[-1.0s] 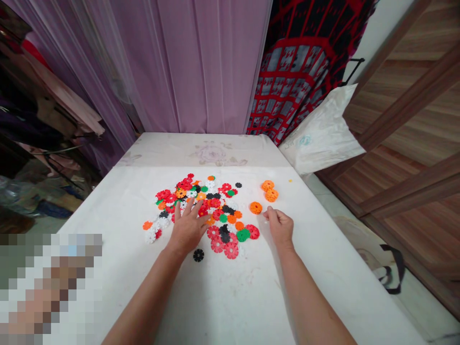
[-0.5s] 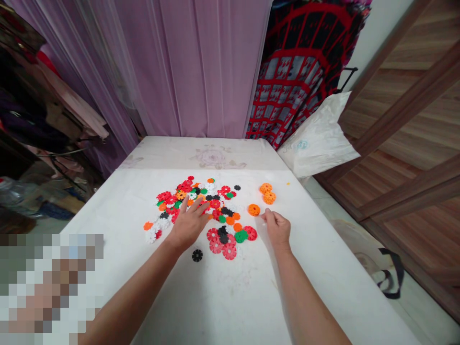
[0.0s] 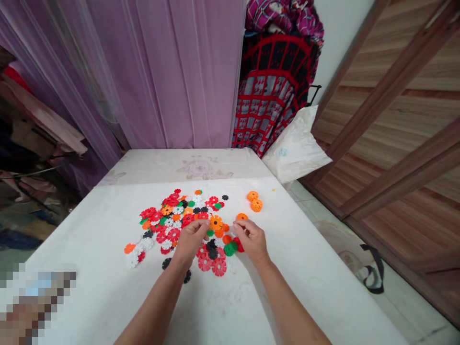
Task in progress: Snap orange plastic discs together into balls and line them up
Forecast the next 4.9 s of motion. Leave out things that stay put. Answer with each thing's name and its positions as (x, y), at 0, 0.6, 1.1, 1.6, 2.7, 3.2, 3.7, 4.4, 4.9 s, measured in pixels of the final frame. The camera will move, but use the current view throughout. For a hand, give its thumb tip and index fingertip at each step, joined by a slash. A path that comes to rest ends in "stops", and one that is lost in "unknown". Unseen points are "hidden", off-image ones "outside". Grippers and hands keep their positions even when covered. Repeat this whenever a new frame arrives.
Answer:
orange plastic disc: (216, 223) (224, 227) (221, 229) (222, 229) (243, 217) stops
left hand: (211, 221)/(209, 229) (221, 226)/(221, 229) (218, 226)/(215, 225) (218, 225)/(215, 225) (199, 219)/(197, 217) (201, 219)/(199, 218) stops
right hand: (236, 225)/(233, 226) (234, 229)/(229, 229) (233, 232)/(226, 229) (231, 233)/(229, 239) (250, 219)/(248, 225) (253, 219)/(253, 220) (240, 221)/(247, 208) (245, 224)/(249, 209) (250, 223)/(250, 211)

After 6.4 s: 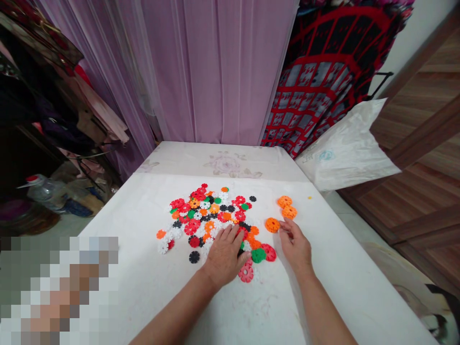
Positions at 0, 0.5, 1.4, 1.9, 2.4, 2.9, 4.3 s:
orange plastic disc: hidden (209, 225) (217, 210) (258, 226) (259, 230) (256, 230) (272, 222)
left hand: (249, 254)/(245, 232) (206, 228)/(211, 222) (216, 215)/(214, 217) (258, 226)/(248, 229) (260, 230)/(253, 228) (255, 227)/(250, 224) (239, 218)/(234, 216)
right hand: (281, 229)/(282, 219) (281, 229)/(280, 220) (285, 228)/(284, 220) (270, 232)/(264, 233) (269, 235)/(263, 233) (271, 236)/(263, 231) (286, 222)/(284, 230)

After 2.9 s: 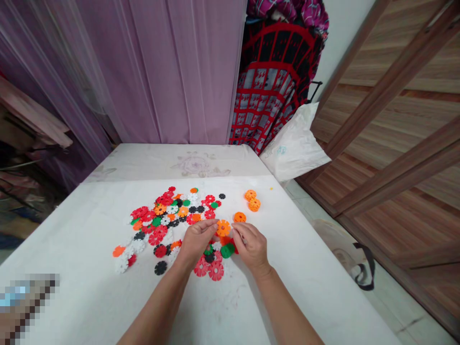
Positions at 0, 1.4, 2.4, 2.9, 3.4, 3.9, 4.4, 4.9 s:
orange plastic disc: (224, 228) (240, 217) stops
left hand: (221, 225)/(219, 223) (206, 219)/(203, 217) (207, 221)/(205, 219) (207, 221)/(205, 219) (194, 216)/(192, 215) (174, 230)/(173, 227) stops
right hand: (237, 231)/(229, 228) (251, 215)/(250, 222) (239, 222)/(244, 205) stops

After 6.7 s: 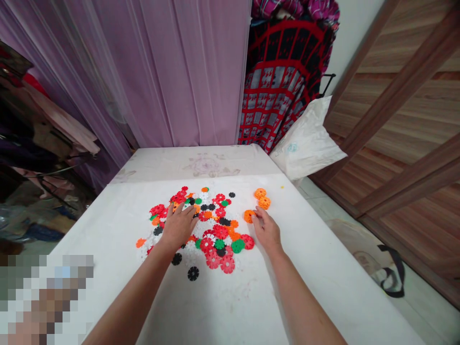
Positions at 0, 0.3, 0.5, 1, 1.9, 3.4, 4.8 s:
orange plastic disc: (197, 208) (196, 213) (195, 215) (193, 218) (221, 218) (249, 213) (249, 215)
left hand: (197, 218)/(199, 210) (193, 219)/(195, 216) (192, 218)/(195, 217) (191, 222)/(194, 214) (218, 215)/(215, 219) (163, 227)/(161, 218) (167, 226)/(166, 219)
right hand: (253, 216)/(254, 208) (253, 216)/(252, 209) (253, 216)/(253, 208) (259, 219)/(255, 207) (248, 220)/(245, 223) (248, 217)/(250, 209) (244, 216)/(247, 211)

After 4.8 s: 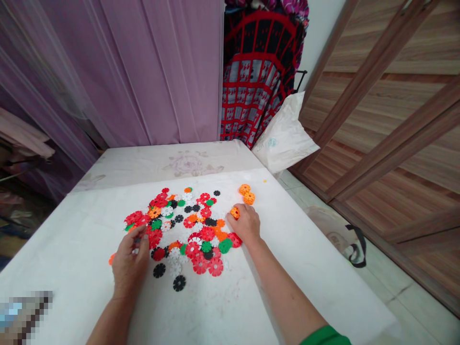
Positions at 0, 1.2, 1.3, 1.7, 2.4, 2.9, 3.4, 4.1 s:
orange plastic disc: (188, 223) (188, 223) (191, 221) (191, 221) (196, 218) (214, 226) (240, 210) (236, 212)
left hand: (146, 236)/(144, 227) (213, 226)/(210, 215) (210, 225)/(207, 215) (198, 219)/(197, 212) (201, 210)/(200, 215) (219, 219)/(213, 222) (174, 217)/(172, 214) (152, 225)/(153, 220)
right hand: (231, 213)/(233, 209) (236, 211)/(234, 204) (236, 211)/(234, 204) (236, 211)/(234, 204) (230, 216)/(229, 209) (218, 225)/(220, 212) (239, 212)/(242, 205) (236, 216)/(239, 208)

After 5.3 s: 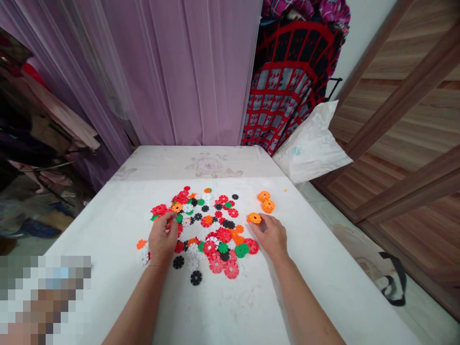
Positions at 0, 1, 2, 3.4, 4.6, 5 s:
orange plastic disc: (176, 207) hidden (230, 229) (254, 217) stops
left hand: (174, 220)/(174, 215) (194, 216)/(196, 218) (229, 224)/(226, 232) (195, 217)/(196, 218) (213, 213)/(203, 200) (222, 215)/(217, 201)
right hand: (252, 222)/(258, 216) (259, 220)/(259, 215) (230, 235)/(230, 221) (252, 221)/(257, 213) (258, 219)/(257, 215) (259, 219)/(257, 216)

